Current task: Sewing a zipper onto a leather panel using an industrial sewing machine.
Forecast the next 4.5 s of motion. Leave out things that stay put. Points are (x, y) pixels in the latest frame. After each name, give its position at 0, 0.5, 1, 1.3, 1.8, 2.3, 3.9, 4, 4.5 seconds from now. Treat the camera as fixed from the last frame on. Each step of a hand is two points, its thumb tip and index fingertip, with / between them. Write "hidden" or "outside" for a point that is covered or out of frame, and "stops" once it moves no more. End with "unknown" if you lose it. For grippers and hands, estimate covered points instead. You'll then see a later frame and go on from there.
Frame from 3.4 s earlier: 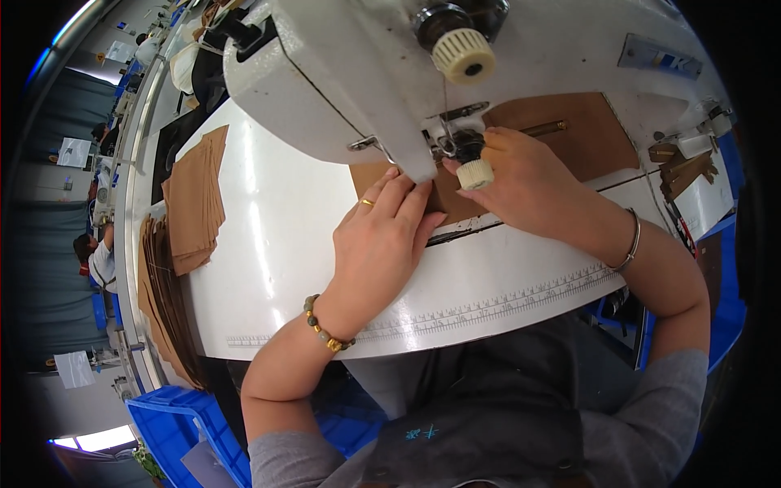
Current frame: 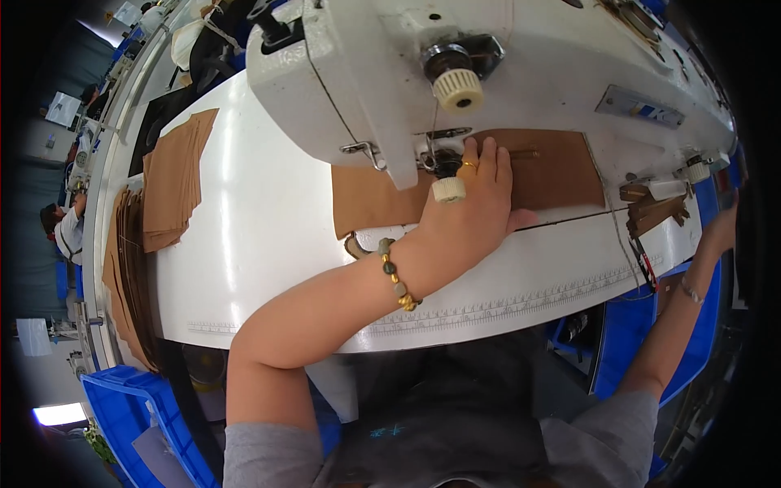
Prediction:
brown leather panel with gold zipper: (482, 185) (461, 264) (468, 259) (464, 258) (462, 259) (468, 257) (463, 248) stops
left hand: (520, 215)/(504, 158) (403, 281)/(415, 253) (400, 250)/(399, 195) (400, 248)/(395, 193) (410, 262)/(404, 200) (417, 260)/(407, 200) (413, 252)/(405, 193) (414, 251)/(404, 193) (370, 310)/(371, 298)

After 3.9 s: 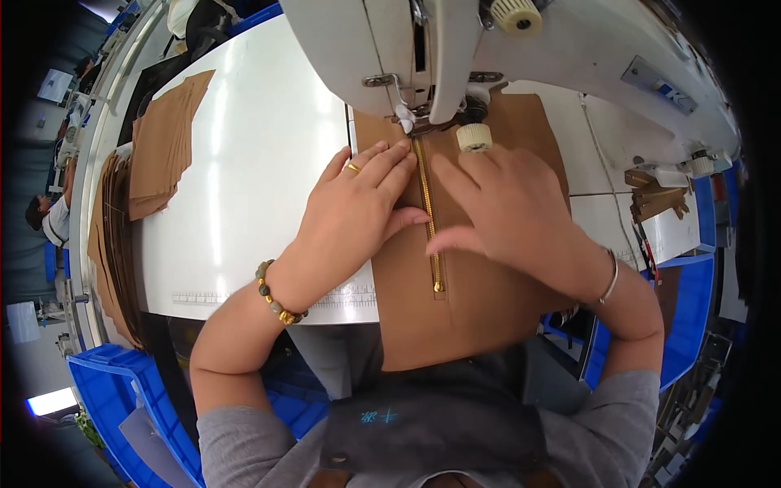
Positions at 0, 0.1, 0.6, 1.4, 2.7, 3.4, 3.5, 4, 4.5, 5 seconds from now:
brown leather panel with gold zipper: (470, 216) (470, 213) (467, 212) (466, 211) (486, 205) (467, 218) (466, 219) (468, 213) (466, 208) (467, 206)
left hand: (416, 218)/(411, 156) (418, 217)/(410, 155) (370, 278)/(373, 264) (409, 310)/(417, 302) (417, 326)/(426, 294) (400, 342)/(418, 314) (391, 338)/(408, 312) (412, 297)/(410, 218) (415, 303)/(413, 218) (420, 300)/(420, 217)
right hand: (436, 250)/(448, 170) (445, 344)/(435, 267) (486, 337)/(453, 298) (484, 343)/(449, 299) (529, 199)/(522, 179) (458, 316)/(435, 284) (455, 320)/(432, 286) (445, 339)/(438, 297) (445, 300)/(438, 225) (450, 298)/(441, 221)

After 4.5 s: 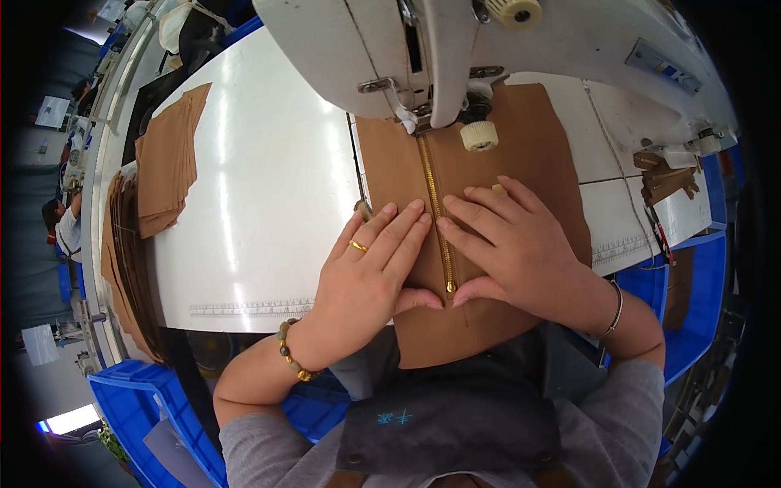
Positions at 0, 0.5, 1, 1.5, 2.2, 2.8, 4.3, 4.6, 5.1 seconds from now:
brown leather panel with gold zipper: (476, 204) (477, 201) (473, 170) (468, 158) (470, 160) (469, 143) (458, 138) (457, 138) (459, 132)
left hand: (431, 302)/(424, 217) (435, 299)/(430, 215) (426, 246)/(416, 162) (425, 230)/(409, 157) (433, 252)/(425, 194) (428, 202)/(414, 150) (431, 220)/(416, 164) (432, 210)/(416, 153) (431, 201)/(412, 143)
right hand: (461, 297)/(449, 223) (466, 295)/(452, 218) (451, 240)/(437, 171) (446, 224)/(439, 170) (449, 234)/(447, 196) (441, 189)/(445, 159) (446, 213)/(433, 154) (443, 197)/(437, 149) (442, 189)/(443, 151)

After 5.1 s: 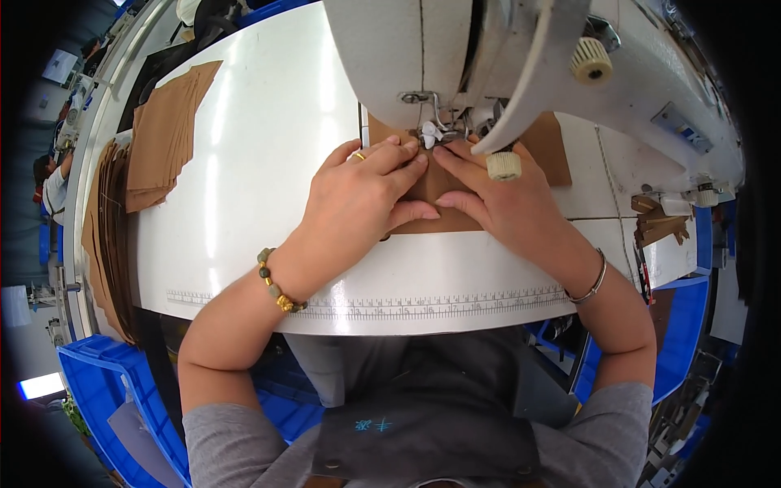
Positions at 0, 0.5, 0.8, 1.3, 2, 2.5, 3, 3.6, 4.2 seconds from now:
brown leather panel with gold zipper: (469, 151) (469, 149) (469, 149) (491, 177) (504, 209) (503, 202) (505, 201) (499, 203) (505, 193)
left hand: (431, 216)/(421, 156) (430, 213)/(420, 153) (429, 213)/(421, 155) (421, 203)/(421, 165) (422, 235)/(420, 174) (422, 224)/(409, 166) (424, 223)/(413, 161) (427, 223)/(415, 161) (419, 199)/(419, 154)
right hand: (443, 206)/(450, 168) (442, 204)/(446, 159) (443, 201)/(440, 152) (473, 205)/(476, 175) (447, 234)/(443, 181) (445, 220)/(439, 166) (450, 207)/(448, 163) (508, 123)/(507, 124) (338, 282)/(404, 124)

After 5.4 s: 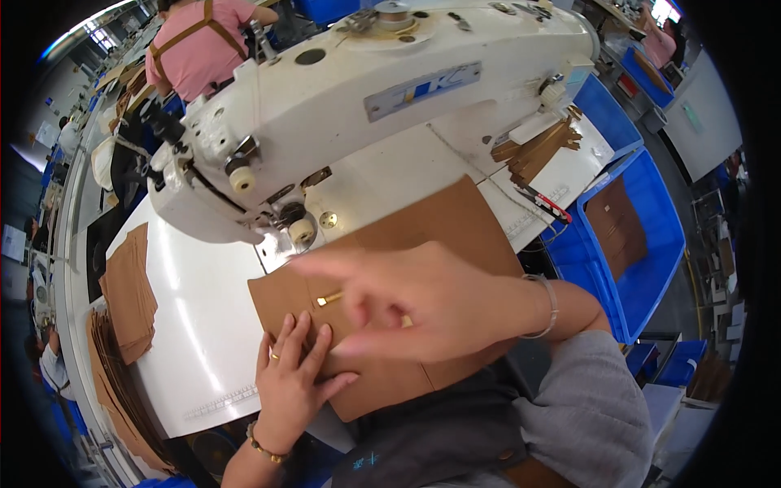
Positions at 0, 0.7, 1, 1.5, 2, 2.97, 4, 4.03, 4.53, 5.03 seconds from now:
brown leather panel with gold zipper: (397, 299) (389, 318) (381, 320) (381, 319) (395, 316) (651, 212) (616, 242) (615, 243) (605, 239) (634, 213)
red and black thread snips: (543, 204) (596, 187) (373, 267) (343, 245) (496, 187) (565, 186) stops
left hand: (347, 374)/(328, 330) (372, 380)/(341, 345) (371, 374)/(342, 344) (373, 373)/(344, 344) (366, 376)/(334, 348) (330, 378)/(294, 350) (328, 367)/(296, 336) (328, 367)/(296, 337) (326, 368)/(292, 338) (324, 367)/(288, 337)
right hand: (357, 341)/(315, 265) (581, 174)/(574, 167) (379, 267)/(368, 247) (345, 251)/(334, 240) (490, 197)/(482, 175) (677, 244)/(669, 246) (594, 294)/(593, 275) (594, 294)/(593, 274) (609, 269)/(610, 275) (636, 250)/(631, 248)

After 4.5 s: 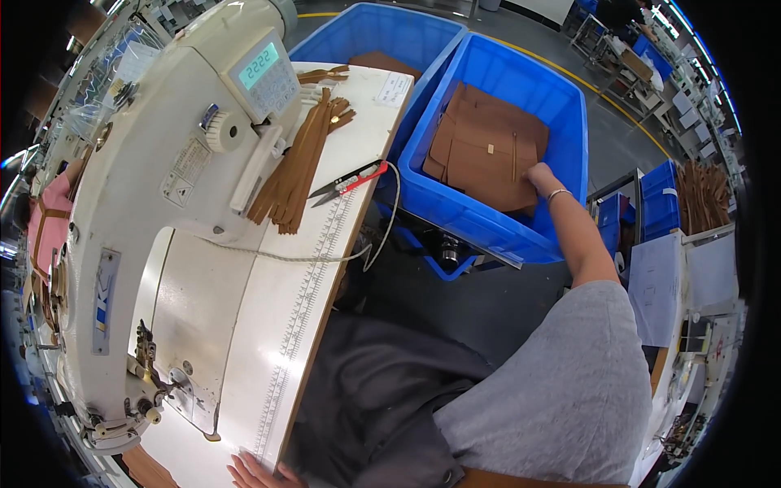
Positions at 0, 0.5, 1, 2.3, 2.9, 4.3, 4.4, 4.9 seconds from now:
brown leather panel with gold zipper: (491, 149) (501, 105) (484, 143) (478, 167) (478, 167) hidden hidden hidden
loose brown zipper with gold teeth: hidden hidden hidden hidden (322, 106) (241, 404) (237, 405) (233, 362)
left hand: (279, 460)/(242, 452) (277, 460)/(240, 452) (279, 462)/(241, 453) (288, 454)/(248, 450) outside unknown
right hand: (517, 172)/(523, 175) (531, 137)/(526, 137) (508, 165)/(509, 165) (415, 105)/(410, 98) (338, 93)/(316, 88) (232, 379)/(200, 388) (225, 378)/(191, 388) (220, 335)/(204, 330)

